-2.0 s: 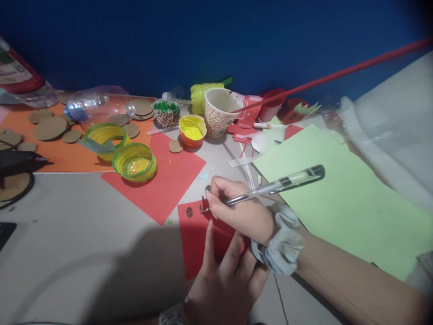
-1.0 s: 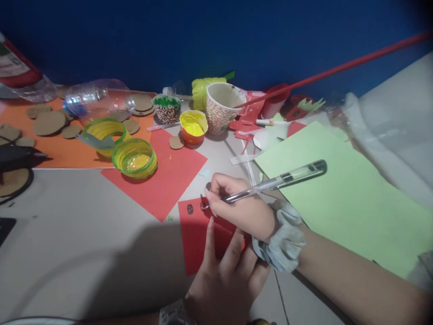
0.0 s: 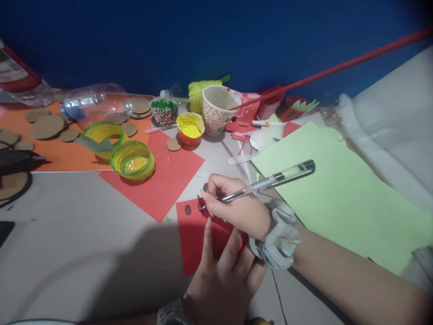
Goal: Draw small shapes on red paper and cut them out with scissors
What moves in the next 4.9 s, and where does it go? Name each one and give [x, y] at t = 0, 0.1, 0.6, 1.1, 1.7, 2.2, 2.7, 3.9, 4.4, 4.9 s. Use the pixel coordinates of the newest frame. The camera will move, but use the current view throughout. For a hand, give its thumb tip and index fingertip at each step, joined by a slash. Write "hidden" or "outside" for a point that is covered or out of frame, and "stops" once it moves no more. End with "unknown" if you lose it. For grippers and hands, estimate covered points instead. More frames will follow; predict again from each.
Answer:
left hand: [262, 281]/[263, 257] [264, 285]/[265, 257] [261, 284]/[264, 256] [267, 300]/[264, 257] [262, 274]/[264, 256] [258, 268]/[260, 255] [257, 267]/[265, 254] [264, 272]/[267, 254] [261, 270]/[264, 255] [258, 270]/[262, 255]

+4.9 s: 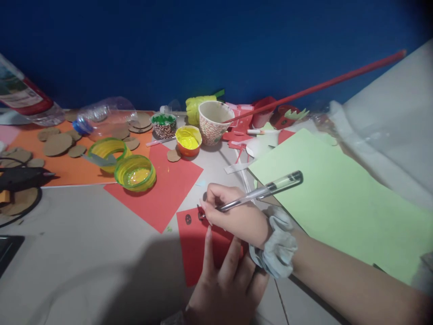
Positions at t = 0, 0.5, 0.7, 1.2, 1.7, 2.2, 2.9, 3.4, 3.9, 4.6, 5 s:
left hand: [260, 280]/[264, 264] [259, 274]/[266, 262] [259, 272]/[266, 260] [256, 274]/[265, 263] [259, 271]/[263, 262] [257, 273]/[266, 262] [258, 273]/[265, 262] [258, 274]/[265, 262] [262, 281]/[265, 265] [263, 282]/[265, 266] [259, 284]/[266, 264]
right hand: [204, 206]/[214, 210] [205, 204]/[216, 209] [204, 205]/[215, 209] [209, 199]/[219, 206] [207, 199]/[218, 206] [204, 203]/[216, 208] [204, 202]/[216, 207] [204, 201]/[216, 206] stops

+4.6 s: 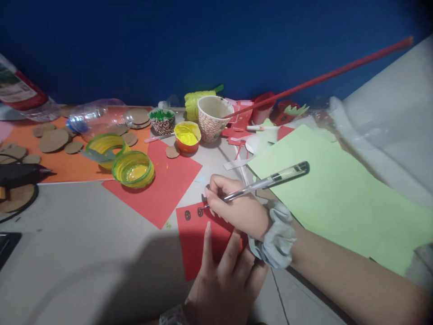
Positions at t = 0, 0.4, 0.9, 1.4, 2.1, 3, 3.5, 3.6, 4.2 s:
left hand: [261, 276]/[264, 261] [258, 279]/[265, 259] [257, 278]/[266, 259] [261, 286]/[265, 260] [262, 270]/[265, 258] [260, 264]/[265, 253] [259, 264]/[264, 253] [259, 264]/[264, 254] [260, 268]/[265, 255]

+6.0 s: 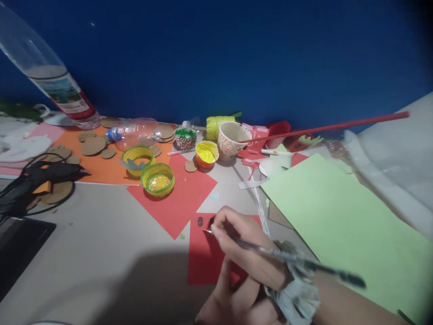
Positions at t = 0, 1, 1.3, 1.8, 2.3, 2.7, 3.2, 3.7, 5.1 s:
black gel pen: [281, 255] [258, 249] [302, 243] [302, 226] [301, 204] stops
red paper with small drawn ovals: [215, 253] [215, 253] [215, 253] [215, 253] [220, 245] [251, 227] [253, 237] [256, 241] [266, 256]
right hand: [214, 224]/[220, 234] [233, 193]/[231, 178] [287, 202]/[263, 193] [316, 194]/[293, 179] [239, 231]/[243, 226] [270, 224]/[263, 226] [289, 202]/[284, 182] [327, 214]/[309, 194] [373, 130]/[356, 128]

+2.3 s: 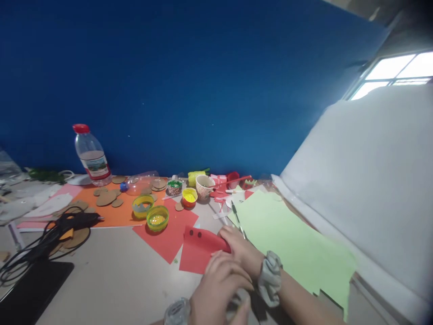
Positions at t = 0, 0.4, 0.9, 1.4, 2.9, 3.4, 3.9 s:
red paper with small drawn ovals: [203, 250] [218, 235] [221, 243] [223, 245] stops
black-handled scissors: hidden hidden hidden hidden [264, 186] [261, 231] [269, 233]
left hand: [252, 298]/[257, 291] [212, 236]/[201, 233] [213, 236]/[210, 235] [214, 238]/[216, 243] [216, 240]/[217, 239] [214, 239]/[218, 247] [213, 238]/[215, 241]
right hand: [218, 249]/[220, 245] [231, 235]/[229, 238] [242, 222]/[240, 210] [266, 227]/[257, 217] [269, 178]/[265, 177] [267, 233]/[259, 231] [286, 240]/[279, 237]

